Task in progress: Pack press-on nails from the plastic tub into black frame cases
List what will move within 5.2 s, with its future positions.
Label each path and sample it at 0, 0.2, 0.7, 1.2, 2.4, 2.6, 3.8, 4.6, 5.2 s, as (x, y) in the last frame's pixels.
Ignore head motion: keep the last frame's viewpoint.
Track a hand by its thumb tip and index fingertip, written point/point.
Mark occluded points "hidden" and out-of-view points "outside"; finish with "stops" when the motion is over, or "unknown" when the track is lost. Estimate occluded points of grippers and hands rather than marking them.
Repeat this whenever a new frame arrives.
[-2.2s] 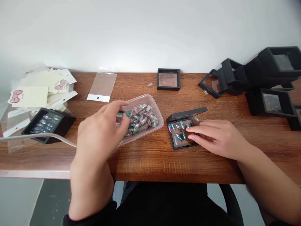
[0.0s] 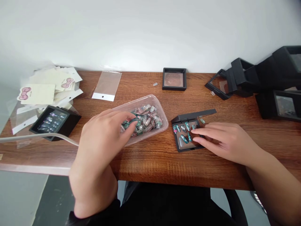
teal press-on nail: hidden hidden hidden (172, 151) (196, 169) (198, 164) hidden hidden (195, 135)
left hand: (132, 122)/(131, 120) (137, 123)/(138, 117) (144, 137)/(150, 114) (164, 159)/(180, 128) (187, 170)/(184, 178) (190, 165)/(185, 169) (183, 159)/(180, 155) (183, 159)/(182, 149) (183, 159)/(181, 150)
right hand: (198, 138)/(194, 134) (198, 138)/(194, 134) (197, 139)/(193, 134) (197, 138)/(194, 135) (194, 173)/(192, 165) (199, 166)/(199, 160) (196, 136)/(197, 137) (200, 139)/(198, 142) (200, 141)/(197, 140)

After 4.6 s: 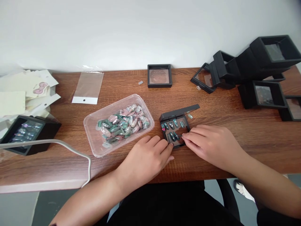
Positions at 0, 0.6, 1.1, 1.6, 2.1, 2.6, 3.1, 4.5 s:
left hand: (173, 158)/(171, 148) (173, 158)/(171, 148) (172, 157)/(170, 148) (177, 166)/(175, 160) (120, 131)/(118, 121) (120, 132)/(126, 114) (122, 127)/(126, 116) (127, 129)/(129, 118)
right hand: (188, 136)/(187, 138) (188, 138)/(186, 137) (187, 135)/(190, 137) (182, 134)/(187, 138) (186, 130)/(187, 132) (185, 132)/(185, 131) stops

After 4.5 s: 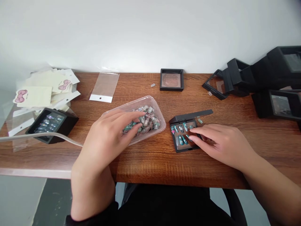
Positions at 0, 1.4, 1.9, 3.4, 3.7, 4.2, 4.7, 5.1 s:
dark jeweled press-on nail: hidden hidden (192, 163) (198, 158) (196, 159) (203, 131) (198, 134) (196, 133)
left hand: (140, 126)/(143, 117) (167, 172)/(174, 171) (187, 168)/(204, 163) (191, 168)/(204, 164) (190, 167)/(200, 160) (184, 161)/(192, 155) (177, 151)/(183, 147) (176, 152)/(182, 148)
right hand: (194, 137)/(193, 133) (193, 139)/(191, 134) (195, 140)/(193, 135) (196, 159)/(193, 156) (198, 159)/(194, 155) (210, 134)/(205, 131) (205, 137)/(205, 137) (201, 138)/(206, 140)

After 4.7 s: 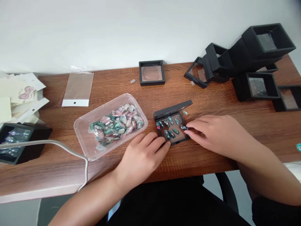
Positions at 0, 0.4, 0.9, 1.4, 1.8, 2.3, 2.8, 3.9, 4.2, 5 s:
large dark teal press-on nail: (167, 135) (167, 135) (167, 135) hidden hidden hidden hidden (171, 139) (172, 144) (170, 142)
left hand: (164, 148)/(169, 144) (163, 149)/(168, 145) (166, 149)/(166, 145) (168, 150)/(172, 137) (166, 149)/(168, 139) (163, 148)/(170, 140) (162, 144)/(164, 144) (164, 151)/(175, 145) (168, 161)/(176, 158) (164, 149)/(164, 146)
right hand: (190, 129)/(191, 129) (187, 131)/(192, 132) (183, 133)/(187, 133) (183, 131)/(186, 130) (183, 130)/(184, 127) (174, 143)/(171, 137) (171, 144)/(168, 139) (173, 144)/(170, 139) (174, 149)/(170, 147) (187, 136)/(184, 136)

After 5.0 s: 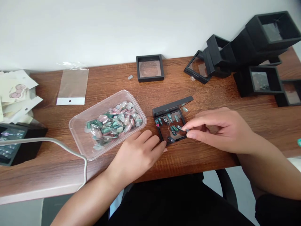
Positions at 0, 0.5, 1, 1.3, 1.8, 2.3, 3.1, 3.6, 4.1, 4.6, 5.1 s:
slim teal press-on nail: (173, 131) (174, 143) (173, 138) (170, 138) (173, 145) (173, 145) (170, 138) (168, 133) (171, 131) stops
left hand: (164, 148)/(164, 144) (165, 147)/(174, 136) (168, 149)/(174, 143) (170, 150)/(172, 146) (171, 155)/(172, 154) (169, 152)/(168, 154) (170, 145)/(168, 153) (167, 141)/(166, 146) (171, 151)/(167, 148) (171, 152)/(172, 141) (166, 145)/(169, 131)
right hand: (187, 134)/(185, 134) (185, 133)/(182, 133) (183, 134)/(181, 134) (184, 136)/(181, 133) (181, 147)/(179, 146) (179, 152)/(178, 152) (176, 142)/(176, 140) (175, 138)/(176, 138) (174, 142)/(174, 143) (170, 147)/(174, 149) (181, 130)/(181, 135)

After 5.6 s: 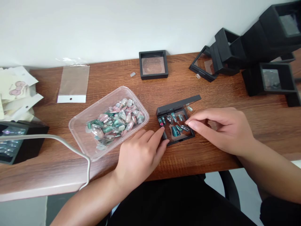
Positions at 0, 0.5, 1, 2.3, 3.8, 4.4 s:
left hand: (165, 142)/(163, 131) (169, 143)/(166, 132) (169, 143)/(167, 131) (166, 141)/(168, 135) (172, 150)/(174, 142) (174, 152)/(177, 144)
right hand: (188, 125)/(188, 129) (178, 135)/(176, 132) (175, 138)/(175, 134) (176, 135)/(171, 133) (181, 133)/(178, 129) (179, 136)/(173, 130)

